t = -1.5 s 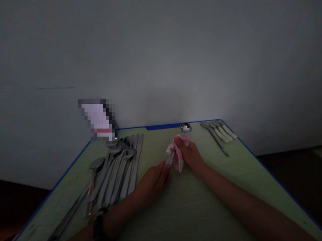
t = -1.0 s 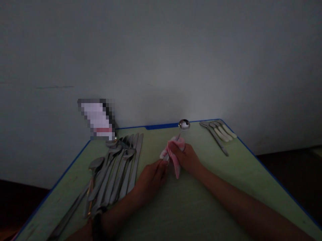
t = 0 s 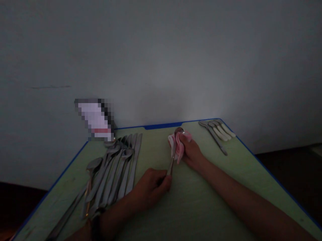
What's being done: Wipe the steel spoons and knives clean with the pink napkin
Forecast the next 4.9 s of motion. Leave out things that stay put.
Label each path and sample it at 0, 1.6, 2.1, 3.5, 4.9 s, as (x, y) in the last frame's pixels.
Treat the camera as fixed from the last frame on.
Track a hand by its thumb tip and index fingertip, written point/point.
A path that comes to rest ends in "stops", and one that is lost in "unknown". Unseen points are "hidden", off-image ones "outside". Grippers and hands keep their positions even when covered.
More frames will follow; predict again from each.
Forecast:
pink and white napkin: (179, 145) (171, 146) (171, 144) (170, 151) (159, 152)
round steel soup spoon: (173, 159) (161, 160) (167, 159) (214, 134) (213, 137)
left hand: (171, 177)/(165, 191) (164, 162)/(162, 177) (169, 165)/(168, 177) (174, 174)/(170, 183) (140, 158)/(139, 159)
right hand: (180, 134)/(177, 135) (179, 136)/(173, 133) (165, 152)/(166, 158) (209, 128)/(211, 130) (162, 146)/(164, 145)

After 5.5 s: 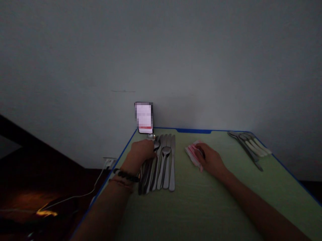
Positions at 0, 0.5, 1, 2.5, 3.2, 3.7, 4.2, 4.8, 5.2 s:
pink and white napkin: (194, 155) (195, 156) (201, 154) (213, 140) (214, 143) (215, 145) (214, 149) (218, 146) (217, 147)
round steel soup spoon: (150, 163) (156, 154) (185, 167) (201, 158) (199, 156) (201, 157) (202, 162) stops
left hand: (154, 155)/(152, 151) (161, 150)/(161, 152) (190, 158)/(186, 156) (203, 159)/(203, 160) (201, 155)/(202, 161) (203, 159)/(204, 163) (203, 164)/(204, 169) (206, 166)/(204, 172) (204, 164)/(204, 170)
right hand: (197, 152)/(194, 148) (198, 155)/(194, 151) (203, 150)/(202, 145) (219, 144)/(221, 139) (226, 137)/(217, 139) (220, 141)/(211, 142) (213, 148)/(206, 142) (217, 140)/(211, 144) (216, 140)/(213, 142)

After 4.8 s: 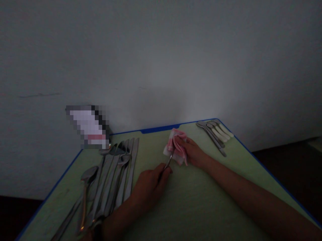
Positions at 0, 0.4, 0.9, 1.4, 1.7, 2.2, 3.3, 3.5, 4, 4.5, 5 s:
left hand: (169, 170)/(169, 176) (167, 168)/(170, 173) (167, 168)/(169, 173) (169, 171)/(169, 178) (170, 173)/(167, 182) (170, 173)/(168, 183) (171, 173)/(168, 184) (171, 173)/(168, 184) (171, 173)/(168, 184) (171, 174)/(168, 183) (168, 170)/(169, 180)
right hand: (176, 138)/(173, 143) (177, 138)/(174, 141) (176, 148)/(172, 143) (174, 144)/(171, 145) (173, 146)/(171, 148) (173, 147)/(171, 147) (173, 147)/(172, 151) (173, 147)/(172, 151) (173, 145)/(171, 154) (173, 144)/(170, 155) (173, 147)/(172, 153)

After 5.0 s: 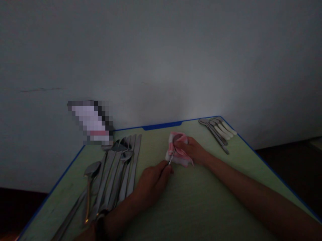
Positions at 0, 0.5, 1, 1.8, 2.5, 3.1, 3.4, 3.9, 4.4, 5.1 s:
round steel soup spoon: (169, 164) (167, 161) (165, 157) (169, 163) stops
left hand: (170, 167)/(171, 176) (168, 163)/(170, 173) (166, 160)/(169, 169) (172, 169)/(173, 171) (170, 167)/(172, 177) (171, 169)/(172, 178) (171, 169)/(172, 178) (171, 170)/(172, 179) (170, 166)/(172, 177) (170, 167)/(170, 178)
right hand: (175, 144)/(174, 150) (177, 148)/(175, 148) (183, 133)/(174, 140) (176, 141)/(175, 148) (179, 137)/(176, 137) (176, 144)/(173, 137) (178, 146)/(176, 137) (177, 144)/(175, 139) (181, 135)/(173, 142) (176, 145)/(174, 140)

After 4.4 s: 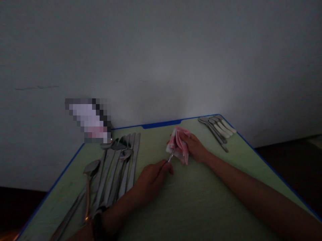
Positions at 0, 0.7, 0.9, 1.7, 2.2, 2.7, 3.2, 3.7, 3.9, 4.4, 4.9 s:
left hand: (169, 164)/(171, 175) (169, 164)/(170, 176) (169, 166)/(170, 176) (170, 165)/(171, 174) (170, 165)/(171, 175) (168, 161)/(167, 174) (167, 160)/(168, 172) (167, 161)/(168, 171) (168, 164)/(170, 168) (168, 162)/(169, 171) (169, 164)/(170, 173)
right hand: (180, 133)/(172, 140) (175, 143)/(173, 139) (177, 138)/(173, 137) (176, 137)/(173, 139) (179, 135)/(176, 134) (183, 132)/(180, 127) (180, 134)/(178, 131) unknown

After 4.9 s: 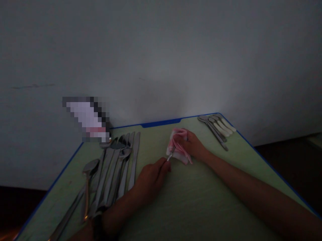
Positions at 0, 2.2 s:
left hand: (168, 163)/(169, 172) (174, 172)/(168, 182)

